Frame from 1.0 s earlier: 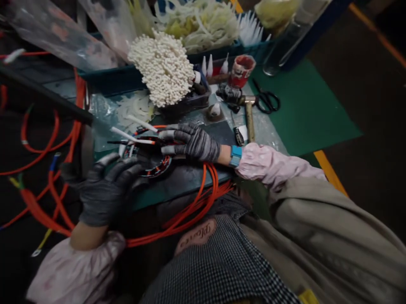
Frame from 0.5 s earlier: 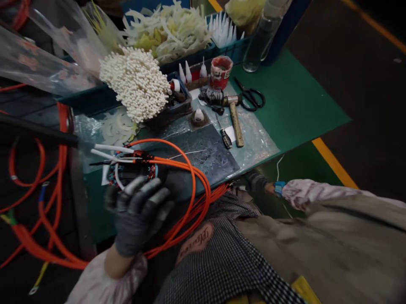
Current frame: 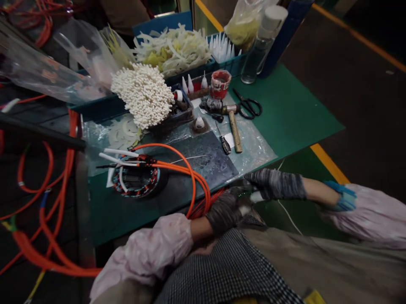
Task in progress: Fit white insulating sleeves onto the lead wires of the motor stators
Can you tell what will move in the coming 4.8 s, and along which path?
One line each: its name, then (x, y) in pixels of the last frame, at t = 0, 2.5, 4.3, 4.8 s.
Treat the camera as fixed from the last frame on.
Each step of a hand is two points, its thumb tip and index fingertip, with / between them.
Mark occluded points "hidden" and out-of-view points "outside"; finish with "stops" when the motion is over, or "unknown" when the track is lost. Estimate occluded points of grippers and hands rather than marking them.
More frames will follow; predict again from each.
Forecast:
curved green circuit board: (244, 198) hidden (136, 186) (145, 191)
left hand: (250, 205)/(251, 189) (124, 140)/(116, 144) (159, 198)/(166, 191) (140, 178)/(141, 164)

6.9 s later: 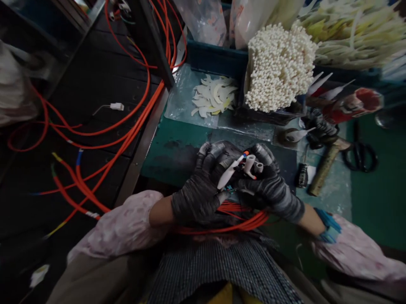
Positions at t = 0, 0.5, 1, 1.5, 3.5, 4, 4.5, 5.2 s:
motor stator with orange lead wires: (233, 169) (235, 171) (226, 170) (207, 168) (202, 173) (202, 173) (206, 171) (219, 166)
curved green circuit board: (227, 188) (227, 191) (223, 191) hidden (207, 190) (208, 189) (205, 191) (221, 180)
small black hand tool: (302, 176) (302, 176) (302, 176) (302, 176) (232, 192) (233, 192) (231, 190) hidden
left hand: (229, 189)/(245, 158) (229, 189)/(240, 159) (228, 196)/(218, 167) (212, 186)/(200, 154) (211, 188)/(193, 163) (212, 189)/(193, 163) (212, 187)/(198, 164) (219, 181)/(212, 151)
right hand: (238, 177)/(251, 148) (236, 180)/(251, 152) (228, 181)/(242, 153) (207, 180)/(223, 145) (251, 207)/(232, 199) (249, 204)/(235, 199) (246, 201)/(231, 197) (260, 178)/(256, 174)

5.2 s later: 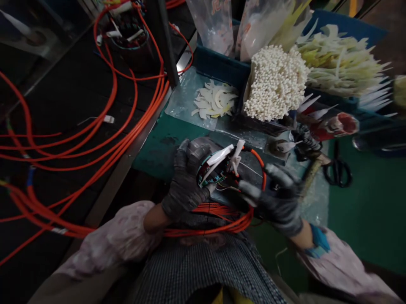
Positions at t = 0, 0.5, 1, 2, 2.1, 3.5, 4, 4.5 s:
motor stator with orange lead wires: (213, 165) (220, 167) (218, 163) (184, 149) (183, 147) (185, 150) stops
curved green circuit board: (213, 180) (211, 181) (209, 180) hidden hidden (186, 166) (189, 165) (192, 163)
left hand: (210, 181)/(208, 150) (213, 183)/(213, 150) (214, 183)/(214, 150) (178, 160)/(184, 157) (181, 169)/(186, 170) (190, 167)/(184, 169) (194, 168)/(186, 169) (192, 169)/(188, 169)
right hand: (250, 182)/(246, 177) (230, 172)/(245, 146) (225, 170)/(233, 139) unknown

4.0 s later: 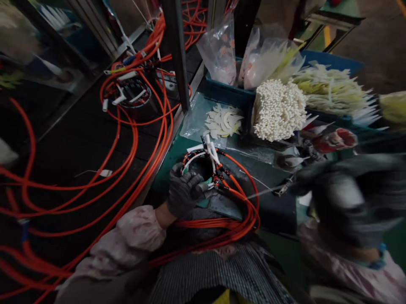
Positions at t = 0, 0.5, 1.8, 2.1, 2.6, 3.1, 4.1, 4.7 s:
curved green circuit board: (206, 184) (209, 182) hidden (210, 180) (208, 181) (207, 181) (207, 170) (208, 173)
thin white cable tie: hidden (214, 194) (213, 187) (210, 178) (211, 179) (212, 180) hidden hidden
left hand: (211, 186)/(204, 188) (211, 188)/(206, 188) (209, 186)/(211, 187) (211, 189)/(210, 187) (211, 187)/(210, 185) (190, 186)/(194, 186) (202, 183)/(195, 182) (202, 184)/(197, 182)

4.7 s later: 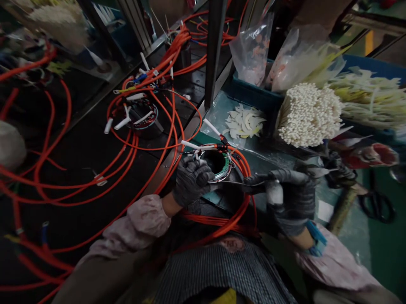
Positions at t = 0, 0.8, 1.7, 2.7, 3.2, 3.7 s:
small white glue bottle with nozzle: (318, 173) (318, 173) (318, 173) (311, 169) (235, 209) (240, 223)
thin white cable tie: (231, 183) hidden (218, 172) (207, 178) hidden hidden
left hand: (217, 180)/(213, 177) (216, 181)/(216, 178) (217, 183)/(217, 177) (211, 149)/(206, 155) unknown
right hand: (265, 180)/(266, 179) (216, 165)/(212, 167) (223, 193)/(216, 192) (312, 170)/(314, 170) (230, 206)/(226, 193) (236, 215)/(232, 205)

